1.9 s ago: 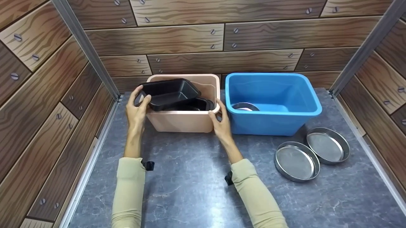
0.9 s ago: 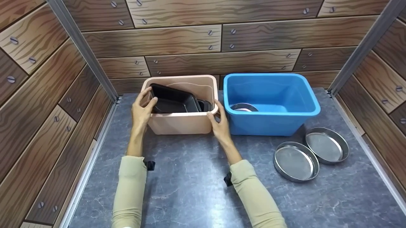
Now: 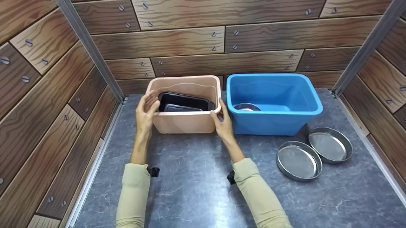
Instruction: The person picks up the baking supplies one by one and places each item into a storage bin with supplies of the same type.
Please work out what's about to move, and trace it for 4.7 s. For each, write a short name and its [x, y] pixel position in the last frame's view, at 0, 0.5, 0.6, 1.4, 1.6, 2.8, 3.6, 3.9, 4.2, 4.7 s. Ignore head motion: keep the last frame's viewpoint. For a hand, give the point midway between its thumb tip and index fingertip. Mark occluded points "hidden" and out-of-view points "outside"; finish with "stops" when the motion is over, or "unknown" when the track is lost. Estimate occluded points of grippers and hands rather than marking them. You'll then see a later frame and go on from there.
left hand: [164, 101] [182, 108] [187, 110] [220, 119] [226, 118] [242, 108] [244, 105] stops
right hand: [221, 109] [223, 115] [224, 119] [254, 132] [264, 133] [316, 160] [318, 168] [319, 169] [321, 169] [323, 169]

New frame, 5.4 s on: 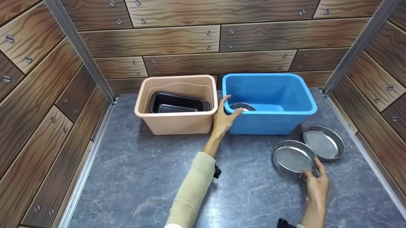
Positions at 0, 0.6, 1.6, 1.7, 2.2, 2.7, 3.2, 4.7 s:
round steel flour sieve: [295, 159] [291, 154] [295, 147] [297, 146] [305, 140] [306, 133] [302, 125] [280, 102]
right hand: [312, 165] [308, 161] [311, 157] [313, 156] [323, 152] [324, 145] [320, 137] [297, 111]

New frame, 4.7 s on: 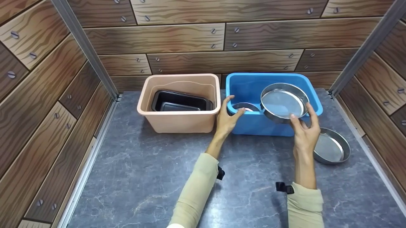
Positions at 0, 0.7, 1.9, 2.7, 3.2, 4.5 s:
round steel flour sieve: [284, 103] [280, 96] [276, 92] [273, 95] [275, 107] [275, 107]
right hand: [302, 112] [297, 103] [292, 94] [288, 95] [288, 97] [291, 98]

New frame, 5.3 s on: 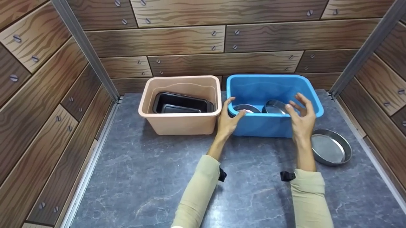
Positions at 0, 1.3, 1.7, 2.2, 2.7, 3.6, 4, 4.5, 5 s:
right hand: [295, 103] [309, 117] [313, 122] [321, 132] [328, 138] [339, 147] [341, 150] [343, 154] [346, 156]

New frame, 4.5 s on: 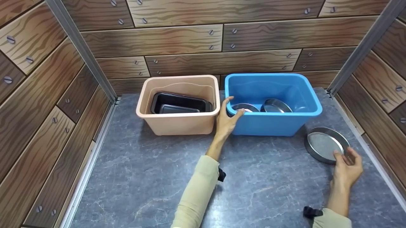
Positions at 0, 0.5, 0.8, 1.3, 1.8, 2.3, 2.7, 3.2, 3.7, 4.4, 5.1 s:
round steel flour sieve: [327, 145] [327, 145] [327, 145] [328, 145] [327, 149] [327, 149] [330, 146] [334, 140] [339, 137] [346, 135] [349, 131]
right hand: [342, 151] [345, 153] [340, 154] [340, 155] [342, 155] [343, 158] [346, 155] [351, 150] [356, 147] [363, 146] [367, 143]

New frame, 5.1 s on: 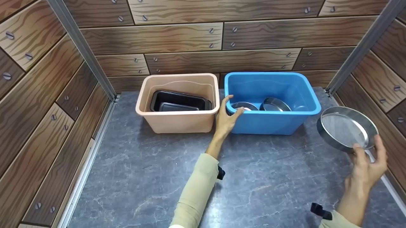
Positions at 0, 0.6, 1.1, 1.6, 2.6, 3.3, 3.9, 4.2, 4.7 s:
round steel flour sieve: [347, 129] [340, 124] [332, 119] [320, 114] [301, 106] [289, 100] [281, 97] [279, 96] [278, 95]
right hand: [365, 142] [358, 137] [349, 131] [338, 125] [319, 116] [307, 109] [298, 103] [297, 101] [294, 99]

